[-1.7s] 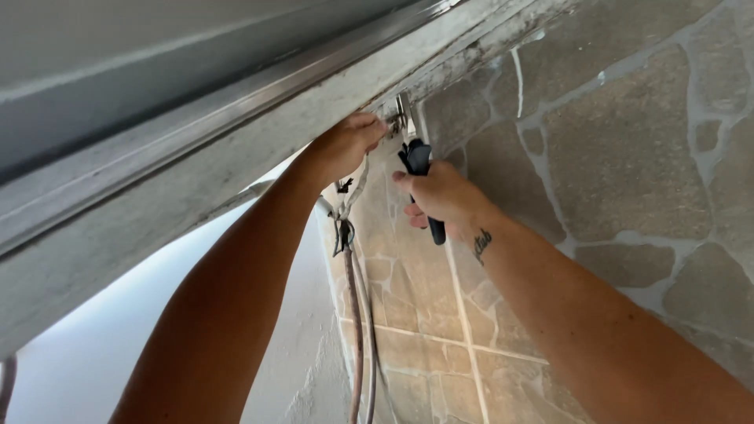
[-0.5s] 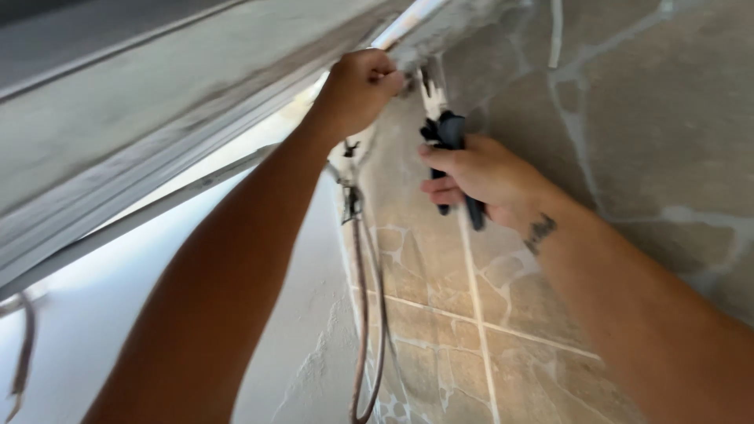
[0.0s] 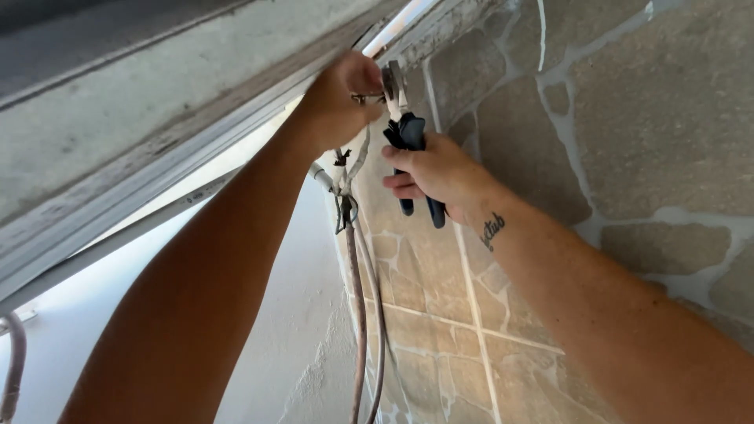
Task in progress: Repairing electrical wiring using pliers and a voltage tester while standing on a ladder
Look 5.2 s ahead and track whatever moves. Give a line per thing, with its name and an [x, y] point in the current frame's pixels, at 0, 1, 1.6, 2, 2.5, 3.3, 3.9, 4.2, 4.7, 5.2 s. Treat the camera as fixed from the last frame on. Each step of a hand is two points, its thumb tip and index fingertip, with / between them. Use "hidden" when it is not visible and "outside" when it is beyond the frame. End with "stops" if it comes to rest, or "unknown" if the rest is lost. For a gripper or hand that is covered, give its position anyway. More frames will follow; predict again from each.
black-handled pliers: [408, 133] [413, 134] [431, 127] [399, 225] [351, 272] [373, 310] [361, 296] [358, 307] [359, 298] [375, 290]
looped cable with black taped splices: [345, 210] [345, 210] [345, 210] [345, 210] [336, 227] [338, 267] [336, 270] [334, 278] [341, 287] [337, 287]
short blue wire: [371, 98] hidden [380, 117] [368, 143] stops
left hand: [373, 111]/[382, 84] [384, 80]/[385, 101] [390, 123]/[350, 104] [333, 193]/[305, 171] [313, 217]/[319, 201] [342, 234]/[351, 224] [344, 231]/[345, 228] [344, 231]/[348, 222] [351, 231]/[351, 226] [356, 229]/[356, 224]
right hand: [385, 149]/[389, 148] [387, 147]/[394, 148] [421, 158]/[451, 193] [364, 249]/[390, 264] [330, 293]/[331, 289] [352, 327]/[356, 333] [339, 303]/[346, 311] [339, 316]/[337, 328] [346, 299]/[335, 316] [349, 291]/[348, 316]

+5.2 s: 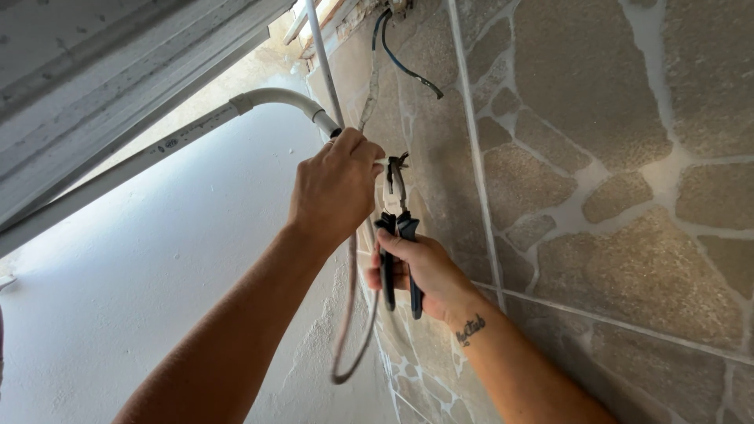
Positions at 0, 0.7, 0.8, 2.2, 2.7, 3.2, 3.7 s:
black-handled pliers: [397, 230] [380, 161] [375, 152] [436, 46] [459, 22] [504, 274] [461, 230]
looped cable with black taped splices: [356, 230] [344, 166] [341, 164] [344, 217] [339, 218] [364, 176] [363, 161]
left hand: [376, 169]/[376, 163] [321, 117]/[339, 121] [312, 111]/[335, 122] [371, 113]/[374, 122] [369, 132]/[364, 134] [375, 148]/[384, 133] [360, 139]/[360, 103]
right hand: [372, 231]/[371, 255] [375, 178]/[388, 176] [379, 169]/[393, 162] [487, 36]/outside [507, 11]/[527, 18] [513, 299]/[541, 308] [523, 230]/[477, 203]

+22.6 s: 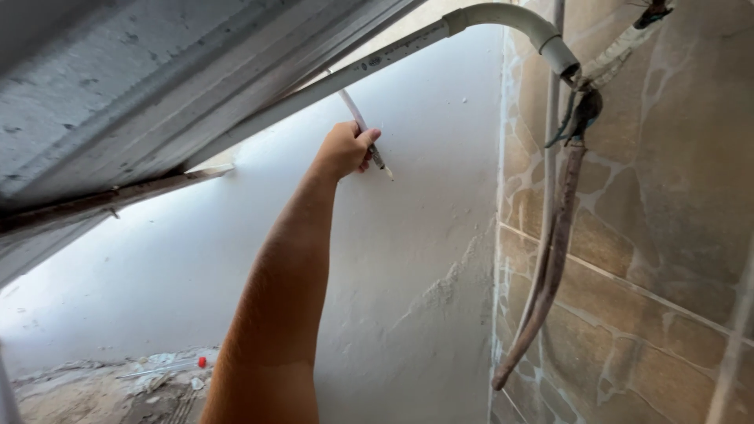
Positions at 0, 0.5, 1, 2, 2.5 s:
black-handled pliers: hidden hidden [678, 251] outside [720, 42]
looped cable with black taped splices: [580, 124] [580, 124] [565, 128] [562, 136] [569, 133]
grey cable with stripped tip: [363, 130] [294, 167] [207, 214] stops
left hand: [378, 130]/[371, 146] [471, 154]/[439, 157] [606, 54]/[615, 31] [599, 65]/[588, 50] [596, 62]/[585, 49]

